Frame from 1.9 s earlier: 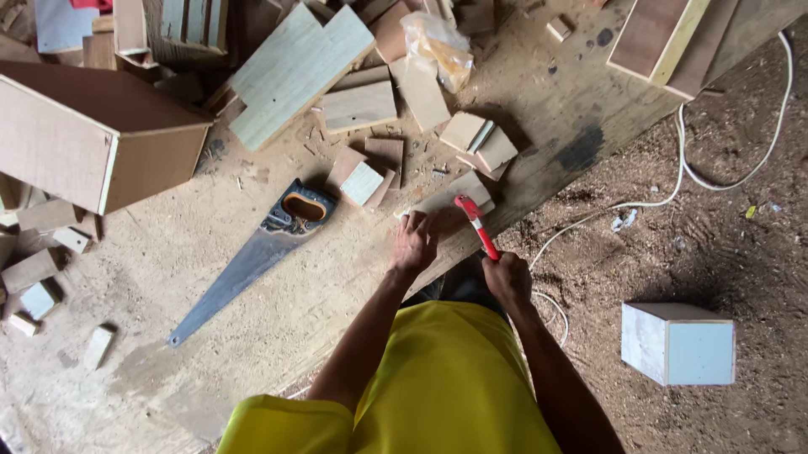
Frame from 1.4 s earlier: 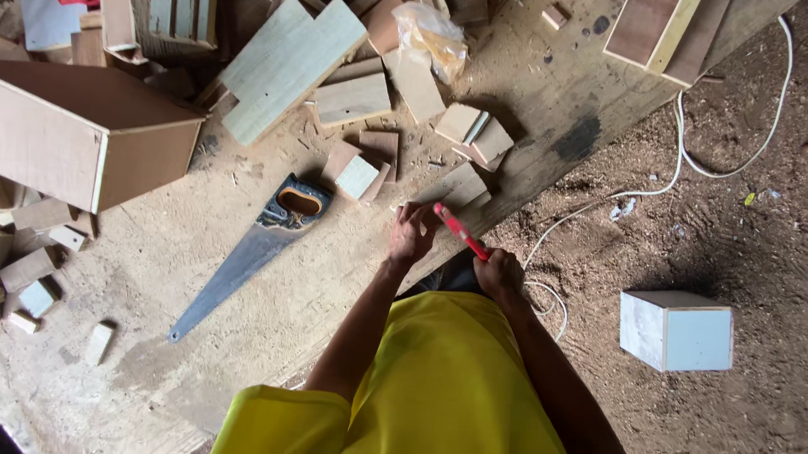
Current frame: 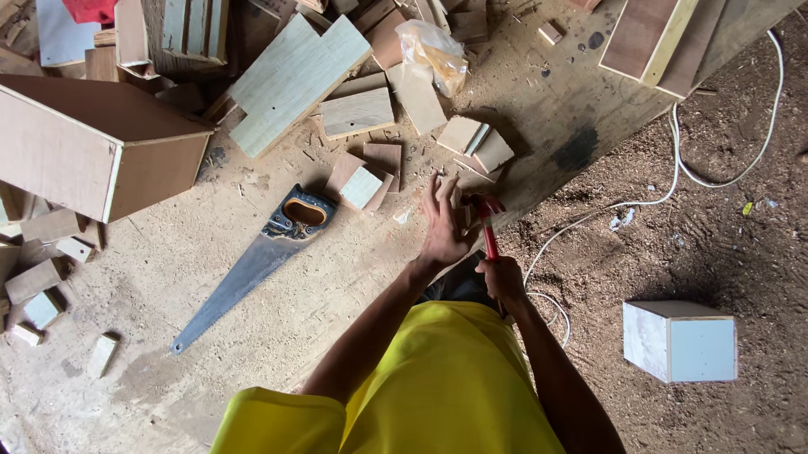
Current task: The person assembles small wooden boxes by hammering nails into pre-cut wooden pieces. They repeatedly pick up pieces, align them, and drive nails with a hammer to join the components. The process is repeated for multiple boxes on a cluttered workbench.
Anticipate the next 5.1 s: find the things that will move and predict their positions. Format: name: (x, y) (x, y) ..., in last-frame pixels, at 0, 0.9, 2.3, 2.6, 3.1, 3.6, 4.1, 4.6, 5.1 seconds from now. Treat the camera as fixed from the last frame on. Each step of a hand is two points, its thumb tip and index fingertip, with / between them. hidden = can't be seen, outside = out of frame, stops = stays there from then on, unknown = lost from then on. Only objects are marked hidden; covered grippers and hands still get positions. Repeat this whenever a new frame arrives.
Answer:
red claw hammer: (489, 235) (489, 235) (503, 255) (512, 244) (494, 247) (483, 248) (510, 249) (509, 262) (495, 256)
left hand: (472, 223)/(456, 176) (457, 227)/(446, 166) (458, 239)/(442, 176) (456, 240)/(442, 178) (458, 238)/(441, 176) (466, 236)/(441, 180) (459, 235)/(440, 174) (448, 239)/(439, 180) (441, 236)/(437, 182)
right hand: (478, 266)/(484, 276) (493, 273)/(501, 288) (490, 277)/(497, 282) (501, 270)/(509, 280) (494, 280)/(503, 289) stops

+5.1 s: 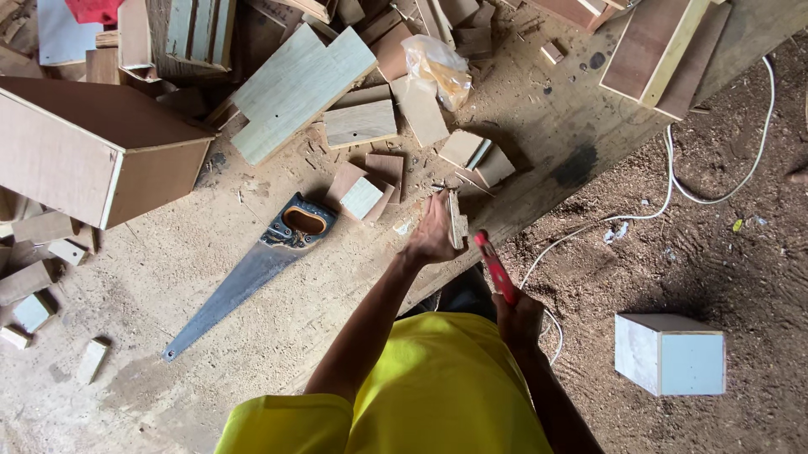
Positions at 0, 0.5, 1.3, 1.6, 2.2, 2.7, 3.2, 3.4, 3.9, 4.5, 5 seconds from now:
red claw hammer: (496, 267) (517, 254) (486, 260) (499, 274) (485, 235) (475, 237) (482, 237) (482, 238) (486, 232) (474, 237) (476, 231)
left hand: (442, 246)/(440, 191) (461, 249)/(440, 190) (433, 229)/(442, 205) (431, 231)/(444, 204) (435, 236)/(442, 207) stops
right hand: (495, 293)/(501, 296) (511, 284)/(512, 287) (469, 262)/(480, 279) (472, 253)/(485, 272) (467, 245)/(474, 248) (471, 255)/(482, 264) (469, 252)/(480, 260) (470, 251)/(479, 255) (467, 260)/(482, 266) (471, 251)/(483, 263) (473, 254)/(487, 265)

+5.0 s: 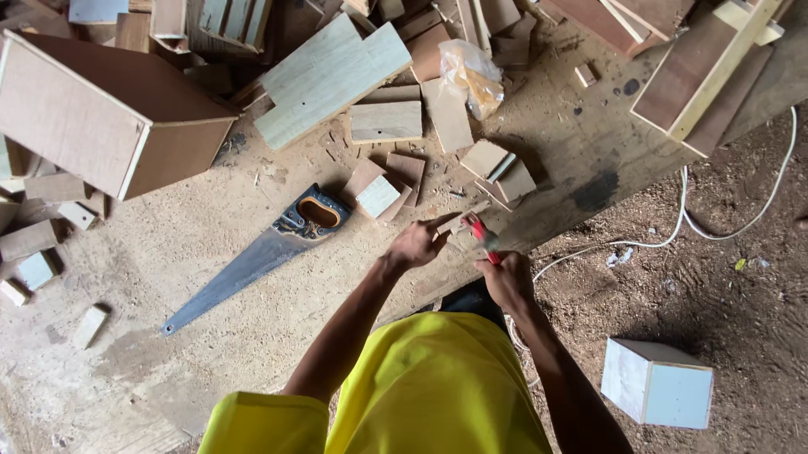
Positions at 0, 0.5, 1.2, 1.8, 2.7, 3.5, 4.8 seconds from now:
red claw hammer: (486, 241) (485, 244) (474, 263) (484, 239) stops
small wooden panel with attached block: (458, 221) (459, 223) (452, 199) (460, 220) stops
left hand: (448, 240)/(457, 216) (447, 240)/(458, 214) (440, 221)/(440, 200) (447, 234)/(457, 211) stops

